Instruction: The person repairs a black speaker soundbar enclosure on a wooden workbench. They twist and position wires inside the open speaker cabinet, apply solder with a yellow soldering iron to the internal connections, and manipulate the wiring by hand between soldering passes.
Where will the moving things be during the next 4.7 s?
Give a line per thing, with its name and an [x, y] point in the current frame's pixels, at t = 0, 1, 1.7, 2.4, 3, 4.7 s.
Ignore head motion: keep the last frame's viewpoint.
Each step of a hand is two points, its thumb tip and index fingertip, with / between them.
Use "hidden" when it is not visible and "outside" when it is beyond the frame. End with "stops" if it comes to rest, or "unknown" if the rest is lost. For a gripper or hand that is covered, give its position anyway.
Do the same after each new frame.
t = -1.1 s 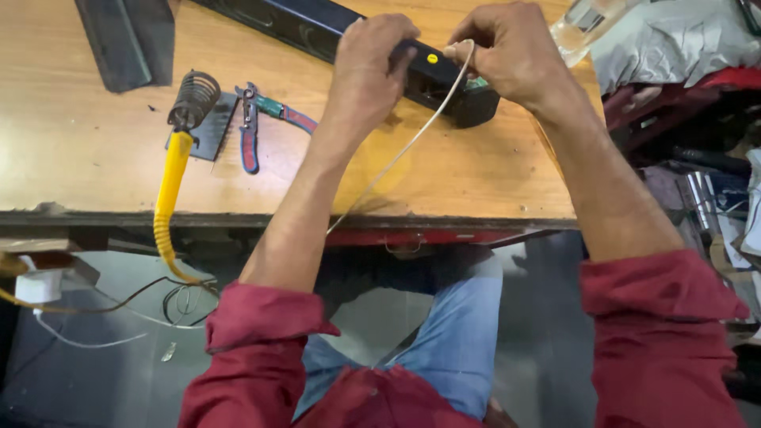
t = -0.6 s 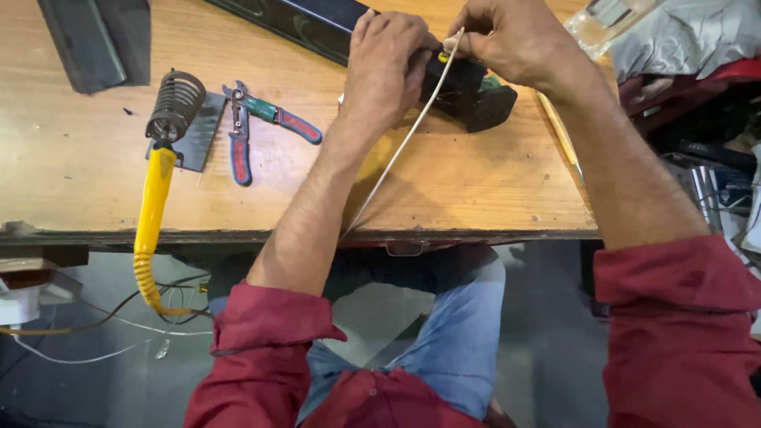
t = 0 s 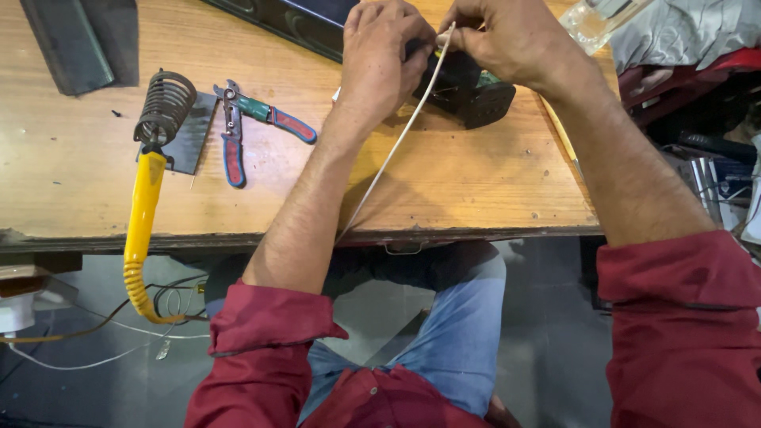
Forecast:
white charging cable: [397, 143] [393, 142] [390, 145] [387, 146] [384, 139] [381, 145]

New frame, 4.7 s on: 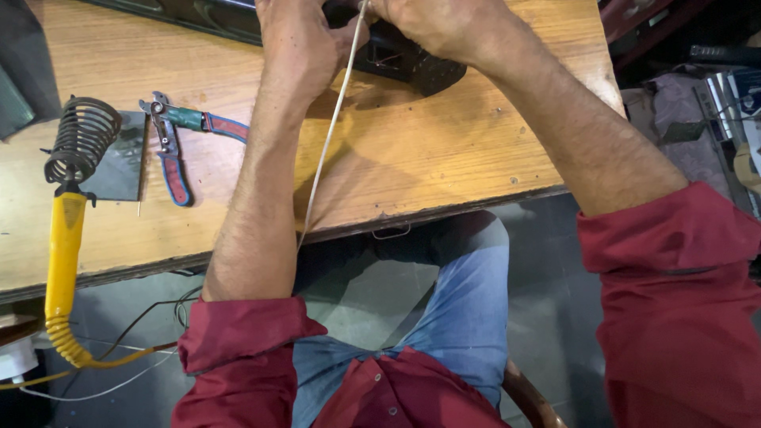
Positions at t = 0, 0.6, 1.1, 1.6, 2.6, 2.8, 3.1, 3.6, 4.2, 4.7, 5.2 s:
white charging cable: [329, 133] [329, 133] [333, 134] [335, 135] [337, 122] [337, 119] [367, 282] [307, 337] [281, 321] stops
left hand: [368, 15]/[352, 1] [366, 16]/[348, 3] [367, 18]/[344, 8] [369, 15]/outside [368, 23]/[358, 10] [370, 12]/outside [363, 5]/outside [369, 14]/[364, 5] [372, 16]/[368, 0] [347, 96]/[347, 84] [290, 347]/[293, 338]

